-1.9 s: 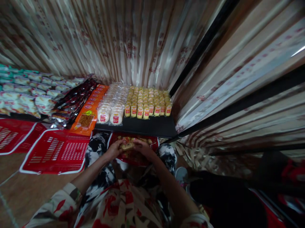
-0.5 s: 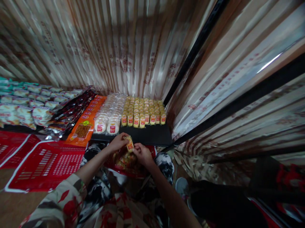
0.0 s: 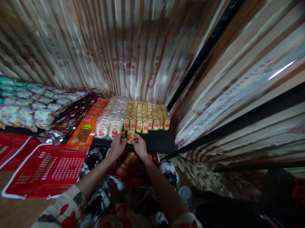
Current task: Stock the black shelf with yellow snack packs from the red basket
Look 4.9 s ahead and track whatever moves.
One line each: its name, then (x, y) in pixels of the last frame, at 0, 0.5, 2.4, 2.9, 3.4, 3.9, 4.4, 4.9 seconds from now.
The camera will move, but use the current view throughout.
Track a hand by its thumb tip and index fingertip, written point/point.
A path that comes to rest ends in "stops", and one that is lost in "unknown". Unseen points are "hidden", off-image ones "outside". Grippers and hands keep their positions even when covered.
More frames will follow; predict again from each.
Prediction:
yellow snack pack with red label: (131, 136) (126, 128) stops
yellow snack pack with red label: hidden hidden hidden hidden hidden (128, 158) (136, 143) (134, 133)
right hand: (130, 139)/(131, 135) (128, 132)/(130, 127) (119, 165)/(119, 165) unknown

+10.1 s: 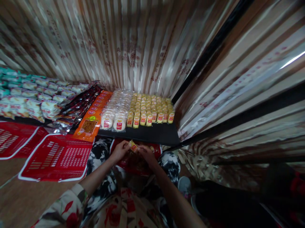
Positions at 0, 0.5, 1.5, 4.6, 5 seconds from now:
yellow snack pack with red label: (133, 147) (139, 143) (157, 127) (154, 122) (154, 122)
left hand: (131, 145)/(131, 146) (134, 144)/(134, 142) (151, 139)/(155, 133) (146, 165)/(147, 158) (138, 165)/(141, 154)
right hand: (138, 149)/(137, 147) (146, 141)/(145, 139) (161, 127)/(162, 121) (150, 158)/(148, 158) (149, 155)/(146, 154)

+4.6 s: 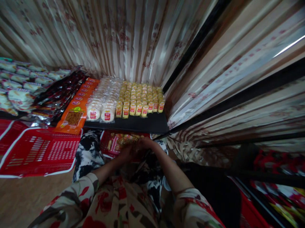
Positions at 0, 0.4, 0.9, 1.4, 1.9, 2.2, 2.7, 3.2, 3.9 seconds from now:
yellow snack pack with red label: hidden (135, 145) (134, 144) (135, 140) (140, 129) (148, 122) (154, 112) (151, 111) (151, 110)
left hand: (136, 153)/(137, 146) (127, 153)/(131, 144) (130, 146)/(132, 143) (131, 141)/(131, 140) (138, 137)/(139, 134) (143, 133)/(142, 131) (150, 124)/(151, 116) (147, 123)/(150, 115) (146, 125)/(151, 122)
right hand: (140, 146)/(139, 146) (139, 144)/(136, 143) (136, 143)/(134, 148) (143, 133)/(141, 144) (139, 133)/(138, 132) (148, 126)/(148, 123) (154, 114)/(157, 113) (152, 114)/(154, 112) (152, 114)/(155, 111)

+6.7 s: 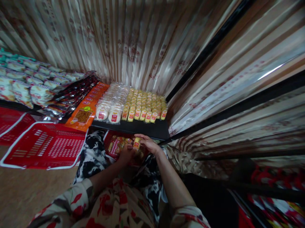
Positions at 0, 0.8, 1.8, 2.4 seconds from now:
yellow snack pack with red label: (136, 144) (141, 137) (162, 117) (162, 116)
left hand: (136, 150)/(132, 147) (138, 135)/(140, 130) (160, 125)/(163, 122) (156, 125)/(160, 122)
right hand: (139, 143)/(135, 136) (141, 141)/(142, 137) (161, 121)/(164, 118) (160, 120)/(161, 119)

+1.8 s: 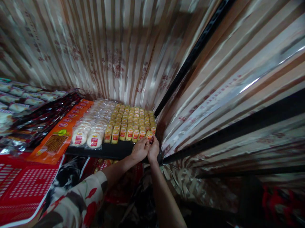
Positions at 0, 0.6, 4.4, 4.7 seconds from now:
left hand: (147, 146)/(150, 141) (143, 145)/(148, 141) (109, 180)/(113, 176) (109, 174)/(112, 169)
right hand: (148, 140)/(152, 135) (148, 139)/(149, 137) (118, 165)/(117, 169) (121, 165)/(119, 168)

